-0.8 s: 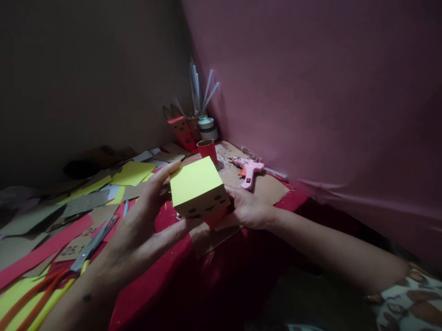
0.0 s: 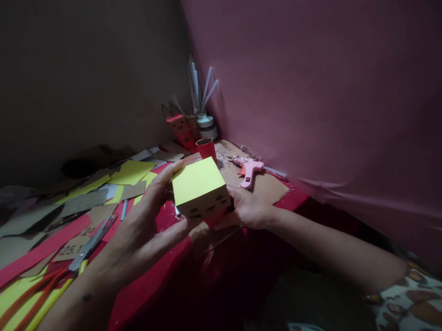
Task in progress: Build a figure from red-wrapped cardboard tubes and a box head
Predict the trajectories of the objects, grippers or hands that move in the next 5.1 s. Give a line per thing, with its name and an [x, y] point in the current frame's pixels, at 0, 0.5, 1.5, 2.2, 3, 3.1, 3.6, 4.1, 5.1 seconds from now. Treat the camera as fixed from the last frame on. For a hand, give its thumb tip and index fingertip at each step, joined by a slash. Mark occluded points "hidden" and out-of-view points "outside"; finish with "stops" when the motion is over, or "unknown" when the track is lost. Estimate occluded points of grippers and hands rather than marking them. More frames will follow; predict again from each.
cardboard box head with yellow top: [200, 188] [203, 188] [202, 183] [142, 178] [107, 187] [108, 188] [118, 189] [112, 211] [129, 192]
red-wrapped cardboard tube: [217, 217] [218, 217] [217, 217] [176, 231] [143, 229] [143, 228] [146, 236] [121, 296] [141, 266]
left hand: [194, 217]/[191, 162] [197, 217]/[194, 162] [199, 207]/[187, 152] [121, 187]/[132, 155] [93, 197]/[102, 172] [95, 197]/[104, 172] [101, 200]/[113, 177] [68, 229]/[99, 175] [98, 228]/[110, 170]
right hand: [211, 231]/[200, 195] [214, 233]/[200, 198] [216, 235]/[201, 201] [161, 215]/[159, 220] [107, 221]/[121, 226] [109, 222]/[121, 225] [123, 218]/[121, 226] [119, 215]/[124, 195] [126, 167]/[123, 171]

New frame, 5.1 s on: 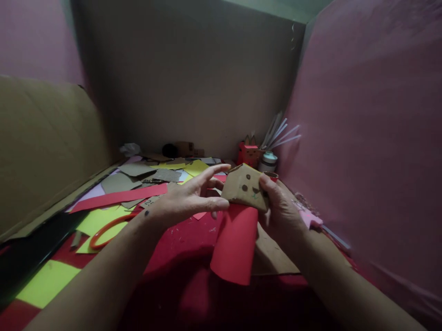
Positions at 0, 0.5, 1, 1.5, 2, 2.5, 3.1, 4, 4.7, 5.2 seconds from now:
cardboard box head with yellow top: [245, 188] [261, 168] [254, 172] [254, 175] [252, 177] [254, 177] [252, 179] [252, 181] stops
red-wrapped cardboard tube: [235, 244] [237, 198] [236, 205] [236, 209] [237, 211] [238, 212] [241, 207] [240, 208] [238, 210] [236, 213]
left hand: [229, 201]/[232, 167] [245, 207]/[228, 172] [248, 200]/[245, 193] [249, 197]/[248, 196] [249, 198]/[247, 195] [251, 198]/[248, 195] [255, 217]/[248, 196] [254, 212]/[246, 194] [249, 204]/[245, 193] [247, 204]/[244, 190]
right hand: [259, 172]/[245, 172] [274, 161]/[271, 154] [262, 171]/[264, 159] [256, 176]/[260, 162] [256, 177]/[259, 164] [257, 178]/[261, 165] [252, 185]/[260, 167] [248, 188]/[258, 167] [248, 191]/[258, 169] [248, 192]/[259, 168]

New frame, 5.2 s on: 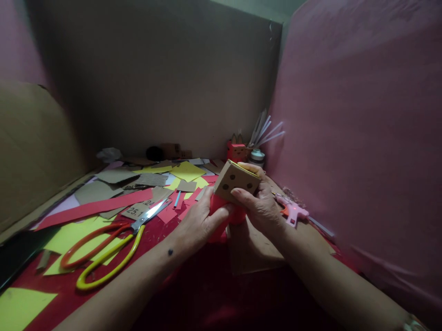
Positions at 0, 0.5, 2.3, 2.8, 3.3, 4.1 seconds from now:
cardboard box head with yellow top: [237, 183] [241, 180] [196, 184] [196, 185] [196, 186] [187, 194]
red-wrapped cardboard tube: [222, 214] [228, 211] [201, 209] [200, 211] [200, 213] [198, 216]
left hand: [233, 203]/[230, 190] [240, 222]/[238, 194] [209, 223]/[207, 204] [208, 226]/[207, 208] [210, 224]/[206, 206] [206, 222]/[202, 209]
right hand: [233, 192]/[243, 166] [241, 194]/[253, 152] [242, 185]/[247, 164] [242, 185]/[248, 166] [250, 179]/[252, 163] [235, 215]/[232, 176]

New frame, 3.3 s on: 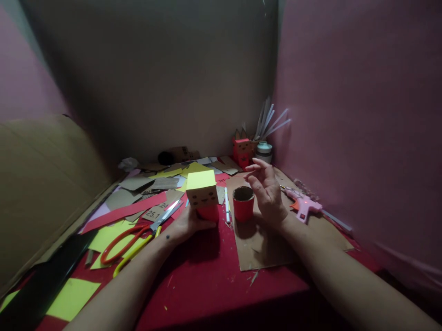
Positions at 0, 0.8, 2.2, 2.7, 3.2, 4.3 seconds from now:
cardboard box head with yellow top: [202, 188] [194, 195] [198, 194] stops
narrower red-wrapped cardboard tube: hidden [262, 161] [262, 161] [263, 164] [248, 175] [238, 179]
right hand: [250, 178]/[252, 161] [239, 214]/[233, 175] [249, 185]/[250, 158] [271, 165]/[266, 166] [262, 173]/[260, 177] [247, 186]/[245, 180]

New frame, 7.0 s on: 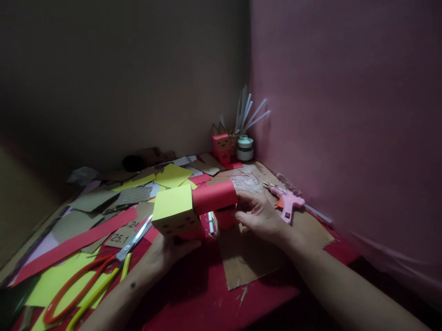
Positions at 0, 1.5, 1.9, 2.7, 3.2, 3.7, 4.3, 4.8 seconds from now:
cardboard box head with yellow top: [174, 210] [187, 209] [184, 209] [182, 209] [183, 207] [170, 203] [164, 171] [200, 151]
red-wrapped cardboard tube: [189, 233] [191, 235] [190, 235] [189, 235] [190, 234] [184, 230] [192, 194] [214, 171]
red-wrapped cardboard tube: [226, 218] [226, 218] [223, 214] [224, 172] [236, 150] [232, 165] [234, 149] [234, 153]
narrower red-wrapped cardboard tube: [214, 197] [235, 168] [238, 171] stops
left hand: [199, 236]/[194, 224] [201, 241]/[196, 217] [201, 240]/[196, 228] [201, 239]/[198, 222] [201, 240]/[197, 223] [194, 237]/[191, 218] [202, 202]/[199, 193] [215, 163]/[216, 164]
right hand: [236, 216]/[217, 198] [239, 160]/[232, 159] [227, 233]/[210, 195] [234, 163]/[233, 164] [242, 146]/[242, 145] [238, 157]/[239, 158] [240, 144]/[243, 147] [240, 146]/[239, 149]

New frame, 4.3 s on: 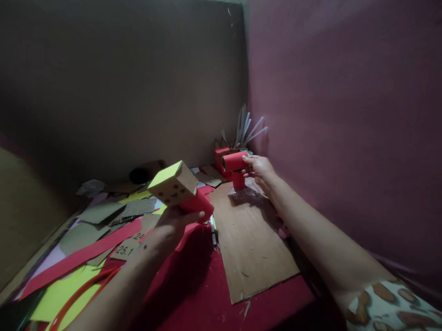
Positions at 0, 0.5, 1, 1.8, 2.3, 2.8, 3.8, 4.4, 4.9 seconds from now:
cardboard box head with yellow top: [173, 184] [204, 165] [210, 167] stops
red-wrapped cardboard tube: [198, 206] [218, 182] [219, 186] [218, 185] [217, 186] [217, 185] [218, 185] [217, 185] [222, 188]
red-wrapped cardboard tube: [236, 162] [235, 166] [231, 166] [232, 165] [231, 165] [232, 167] [231, 166] [240, 158] [236, 179]
left hand: [207, 213]/[204, 204] [218, 176]/[219, 176] [219, 177]/[218, 176] [221, 181]/[220, 180] [220, 182]/[219, 181] [221, 182]/[220, 181] [221, 182]/[220, 180] [221, 182]/[220, 181] [199, 179]/[191, 171]
right hand: [241, 157]/[244, 160] [242, 159]/[241, 162] [238, 159]/[238, 159] [239, 158]/[238, 161] [239, 158]/[238, 160] [240, 160]/[241, 163] [239, 160]/[239, 162] [252, 152]/[252, 155] [247, 170]/[251, 175]

